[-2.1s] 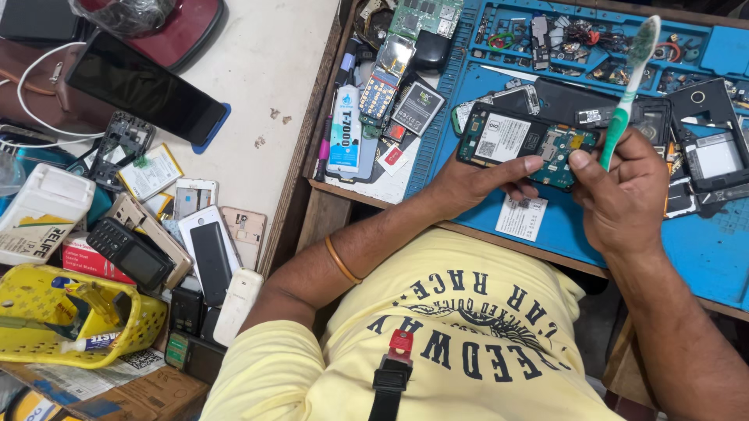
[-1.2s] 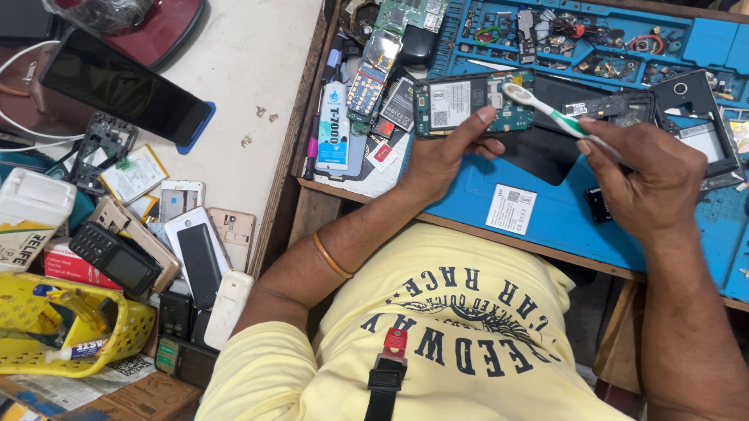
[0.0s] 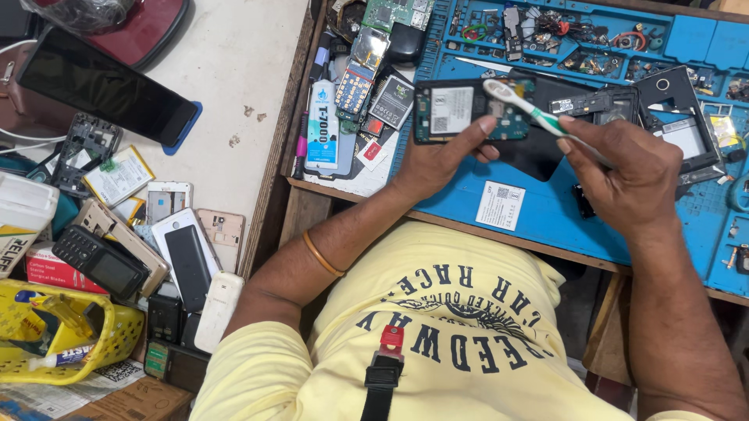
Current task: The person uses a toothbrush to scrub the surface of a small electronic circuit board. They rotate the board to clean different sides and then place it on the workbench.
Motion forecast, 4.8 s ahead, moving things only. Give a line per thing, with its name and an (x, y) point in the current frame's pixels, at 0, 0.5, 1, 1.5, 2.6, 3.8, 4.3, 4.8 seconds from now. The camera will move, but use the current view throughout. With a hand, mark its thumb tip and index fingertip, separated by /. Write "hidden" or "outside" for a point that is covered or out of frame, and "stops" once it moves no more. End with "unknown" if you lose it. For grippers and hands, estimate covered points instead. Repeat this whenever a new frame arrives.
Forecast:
opened phone with green circuit board: (473, 110) (456, 96) (460, 98) (461, 99) (471, 108) (463, 101) (496, 127) (503, 128)
green and white toothbrush: (552, 125) (571, 128) (580, 124) (567, 139) (589, 126) (576, 124) (573, 87) (540, 97)
left hand: (486, 125)/(491, 121) (469, 107)/(478, 101) (472, 109)/(483, 106) (473, 111)/(482, 107) (482, 121)/(492, 116) (472, 111)/(484, 109) (502, 137)/(509, 129) (512, 158)/(519, 138)
right hand: (566, 144)/(568, 125) (585, 146)/(589, 127) (589, 135)/(597, 122) (585, 156)/(587, 136) (608, 139)/(611, 125) (589, 134)/(584, 123) (587, 132)/(569, 121) (553, 140)/(551, 150)

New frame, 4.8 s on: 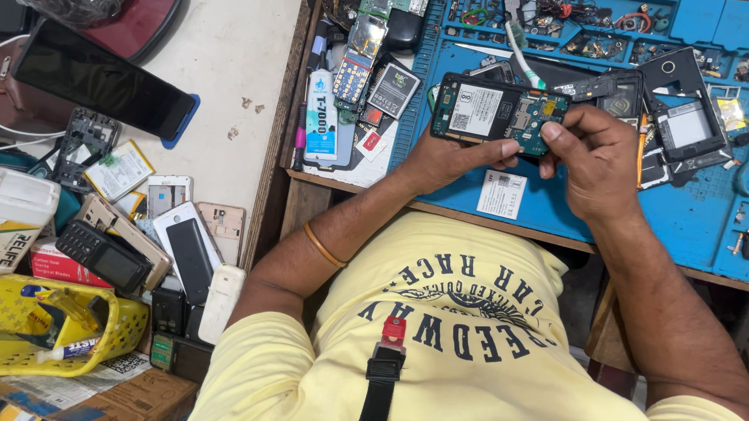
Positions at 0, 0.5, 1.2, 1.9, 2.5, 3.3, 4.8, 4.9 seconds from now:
opened phone with green circuit board: (500, 116) (530, 106) (525, 129) (522, 146) (518, 142) (503, 140) (492, 120) (483, 111)
green and white toothbrush: (537, 83) (572, 71) (560, 86) (557, 91) (557, 89) (535, 87) (587, 71) (580, 89)
left hand: (509, 147)/(516, 126) (502, 132)/(502, 94) (513, 145)/(497, 99) (513, 146)/(519, 132) (503, 137)/(505, 126) (498, 120)/(515, 115) (488, 114)/(501, 99) (480, 101)/(490, 96)
right hand: (550, 128)/(548, 137) (579, 115)/(575, 130) (544, 131)/(551, 121) (531, 148)/(545, 131) (552, 129)/(547, 127) (559, 128)/(539, 124) (580, 109)/(573, 87) (584, 117)/(605, 74)

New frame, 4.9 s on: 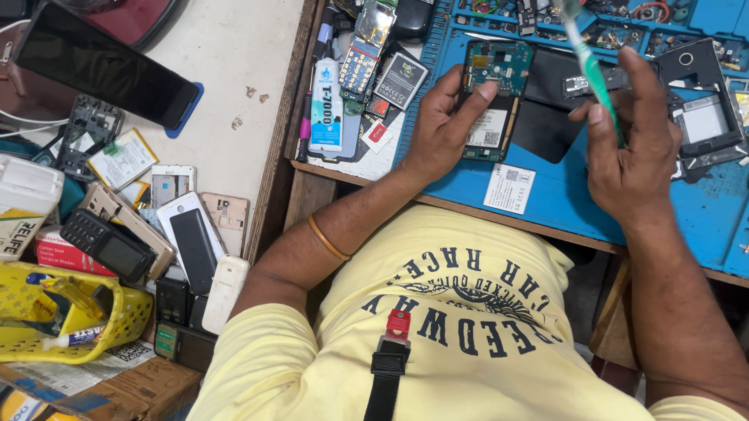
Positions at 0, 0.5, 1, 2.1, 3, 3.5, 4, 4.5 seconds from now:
green and white toothbrush: (594, 77) (563, 108) (565, 115) (572, 92) (564, 116) (568, 107) (578, 89) (571, 109)
left hand: (489, 90)/(499, 85) (476, 82)/(486, 72) (480, 88)/(489, 80) (492, 103)/(502, 80) (479, 91)/(486, 95) (477, 89)/(488, 91) (478, 90)/(486, 88) (491, 101)/(498, 82)
right hand: (598, 106)/(621, 61) (568, 133)/(568, 112) (569, 128)/(566, 109) (597, 108)/(573, 89) (595, 122)/(561, 119) (593, 105)/(573, 109) (607, 108)/(588, 93) (605, 116)/(583, 103)

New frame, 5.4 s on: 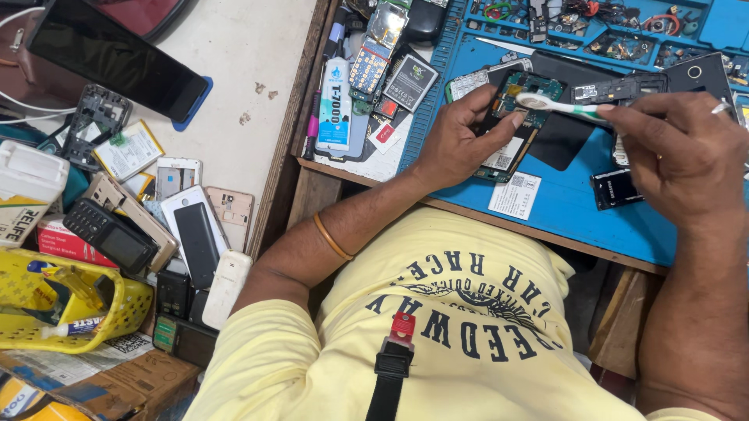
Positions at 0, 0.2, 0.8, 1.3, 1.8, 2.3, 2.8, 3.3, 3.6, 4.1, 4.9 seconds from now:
opened phone with green circuit board: (516, 126) (520, 129) (511, 122) (488, 100) (494, 108) (499, 101) (521, 114) (530, 127) (530, 132) (527, 122) (526, 119)
green and white toothbrush: (599, 112) (563, 114) (581, 100) (580, 111) (583, 120) (582, 113) (600, 103) (563, 116) (560, 118) (599, 98) (620, 88)
left hand: (516, 122)/(519, 111) (521, 126)/(523, 117) (514, 116)/(516, 110) (485, 87)/(492, 84) (489, 94)/(495, 92) (491, 93)/(502, 88) (519, 118)/(529, 90) (526, 133)/(536, 104) (527, 133)/(535, 106) (524, 124)/(534, 101) (519, 117)/(532, 105)
right hand: (618, 122)/(599, 113) (595, 129)/(573, 114) (605, 114)/(592, 101) (608, 123)/(589, 108) (613, 136)/(592, 123) (616, 129)/(594, 120) (583, 120)/(576, 108) (550, 132)/(552, 109) (549, 135)/(549, 115) (588, 120)/(581, 109) (605, 109)/(608, 99)

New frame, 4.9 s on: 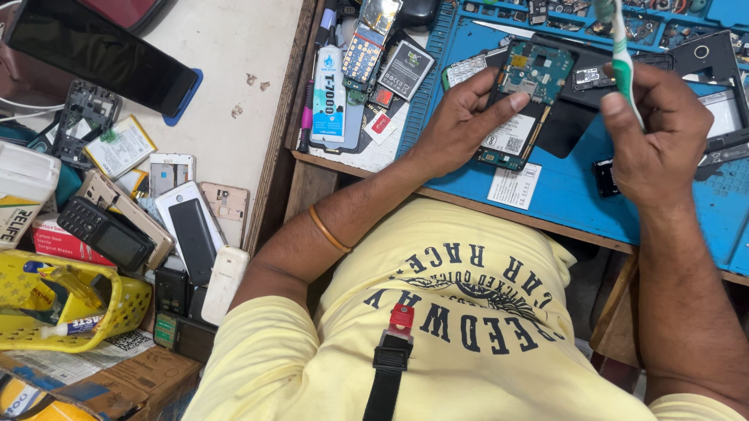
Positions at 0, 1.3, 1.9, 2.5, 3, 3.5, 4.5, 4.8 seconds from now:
opened phone with green circuit board: (524, 105) (535, 131) (536, 128) (530, 134) (536, 126) (536, 105) (533, 98) (534, 93)
green and white toothbrush: (623, 70) (605, 72) (608, 68) (593, 77) (617, 68) (613, 59) (611, 64) (617, 62)
left hand: (517, 104)/(530, 90) (527, 116)/(543, 102) (527, 119)/(538, 106) (527, 118)/(534, 101) (537, 134)/(541, 107) (491, 67)/(519, 57) (526, 132)/(534, 109) (532, 144)/(536, 119)
right hand: (606, 93)/(609, 82) (575, 111)/(579, 113) (571, 111)/(578, 107) (558, 123)/(569, 104) (571, 109)/(583, 101) (572, 110)/(577, 100) (555, 113)/(571, 94) (559, 110)/(580, 95)

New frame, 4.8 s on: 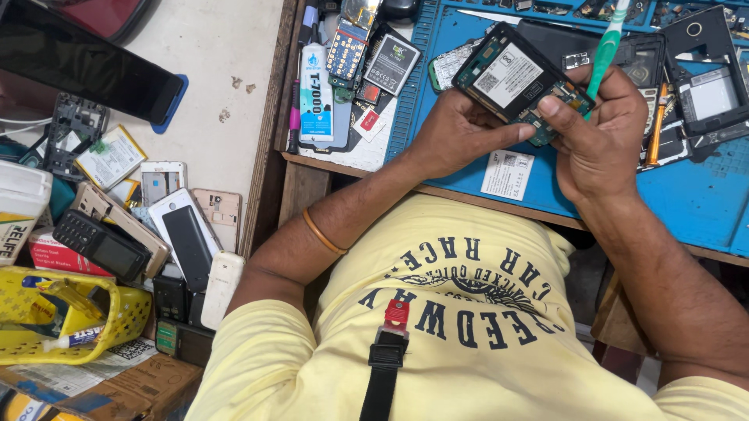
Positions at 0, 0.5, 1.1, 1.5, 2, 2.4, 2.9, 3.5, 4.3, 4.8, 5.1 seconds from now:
opened phone with green circuit board: (522, 85) (522, 73) (460, 57) (440, 50) (439, 48) (451, 53) (466, 61) (454, 56) (457, 61) (455, 61) (465, 68)
green and white toothbrush: (605, 49) (596, 56) (568, 71) (534, 89) (521, 111) (570, 81) (570, 76) (578, 101) (548, 101) (539, 134) (578, 74)
left hand: (523, 137)/(526, 112) (512, 117)/(515, 74) (473, 64)/(475, 45) (454, 55)/(460, 40) (454, 47)/(462, 41) (466, 58)/(470, 45) (482, 73)/(485, 59) (467, 61)/(473, 46) (472, 66)/(476, 52) (469, 69)/(472, 56) (483, 77)/(486, 58)
right hand: (548, 101)/(569, 85) (549, 100)/(559, 88) (573, 86)/(570, 67) (544, 112)/(540, 83) (536, 134)/(527, 103) (586, 101)/(584, 76) (581, 100)/(581, 68) (603, 119)/(597, 105) (578, 119)/(563, 97) (567, 152)/(543, 127) (599, 99)/(593, 76)

